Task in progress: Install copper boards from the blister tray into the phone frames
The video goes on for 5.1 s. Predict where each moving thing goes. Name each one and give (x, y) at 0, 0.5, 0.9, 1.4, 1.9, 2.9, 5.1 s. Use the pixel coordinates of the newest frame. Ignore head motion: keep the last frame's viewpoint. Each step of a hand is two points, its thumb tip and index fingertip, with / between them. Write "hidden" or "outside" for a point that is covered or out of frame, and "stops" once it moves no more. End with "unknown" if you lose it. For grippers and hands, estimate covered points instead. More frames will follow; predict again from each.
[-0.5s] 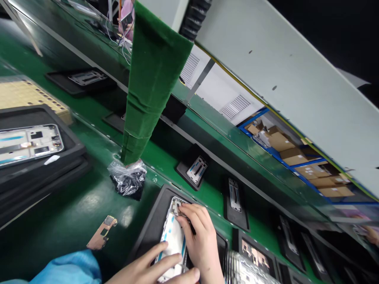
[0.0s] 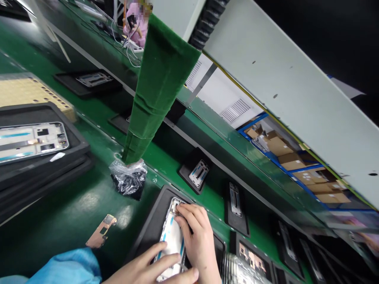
copper circuit board: (179, 210) (178, 208) (181, 208) (181, 211) (195, 235) (177, 206) (193, 243)
silver phone frame with blue strips: (172, 239) (172, 239) (172, 239) (172, 239) (183, 264) (165, 243) (179, 281)
right hand: (180, 215)/(175, 208) (182, 222)/(171, 206) (197, 223)/(185, 208) (193, 221)/(194, 212) (207, 235)/(203, 223) (211, 233)/(207, 225) outside

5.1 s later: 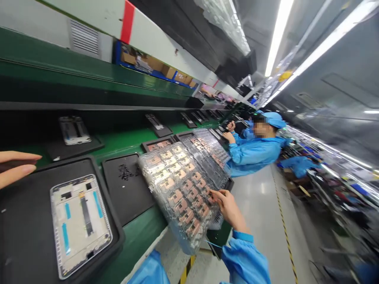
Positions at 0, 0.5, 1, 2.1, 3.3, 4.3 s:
copper circuit board: (211, 197) (204, 202) hidden (52, 214) (65, 221) (62, 226)
right hand: (219, 197)/(213, 193) (211, 203)/(214, 200) (139, 179)/(137, 180) (95, 190)/(90, 194) (87, 206)/(75, 210) (86, 206)/(75, 208)

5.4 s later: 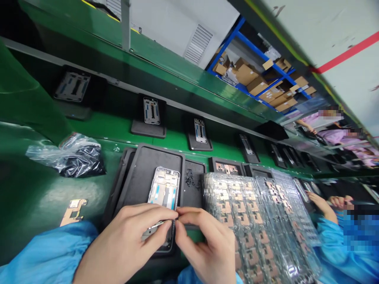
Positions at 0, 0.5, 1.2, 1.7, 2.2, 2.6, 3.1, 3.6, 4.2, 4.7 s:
left hand: (163, 219)/(175, 219) (163, 220)/(174, 220) (162, 221)/(176, 224) (165, 224)/(171, 235) (169, 222)/(175, 232) (163, 222)/(170, 227) (164, 227)/(176, 214) (163, 229)/(174, 213) (165, 227)/(172, 213) (167, 223)/(175, 213)
right hand: (181, 221)/(178, 226) (183, 226)/(177, 228) (180, 227)/(175, 231) (177, 229)/(174, 231) (176, 228)/(171, 225) (180, 223)/(175, 228) (179, 222)/(170, 229) (175, 220)/(173, 235) (173, 219)/(171, 234) (175, 219)/(172, 232)

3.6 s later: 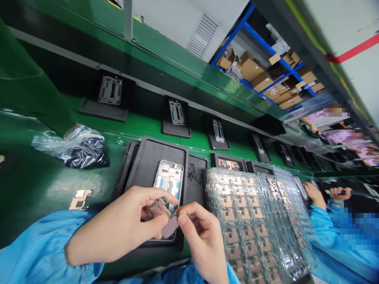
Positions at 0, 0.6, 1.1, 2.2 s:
copper circuit board: (163, 217) (163, 217) (164, 217) (238, 190)
left hand: (168, 219)/(179, 205) (170, 217)/(177, 204) (172, 214)/(180, 204) (172, 192)/(181, 170)
right hand: (181, 211)/(178, 225) (178, 210)/(176, 224) (180, 209)/(177, 222) (243, 196)/(229, 185)

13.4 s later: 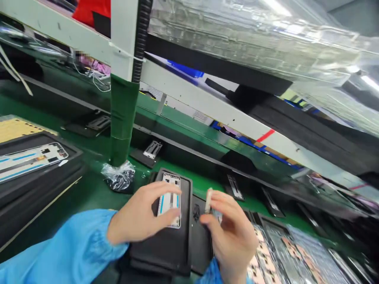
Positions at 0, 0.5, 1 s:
copper circuit board: (208, 202) (177, 175) (171, 177)
left hand: (177, 208)/(181, 196) (170, 203)/(180, 194) (178, 197)/(183, 192)
right hand: (202, 209)/(205, 202) (180, 178)/(178, 173) (175, 181)/(170, 177)

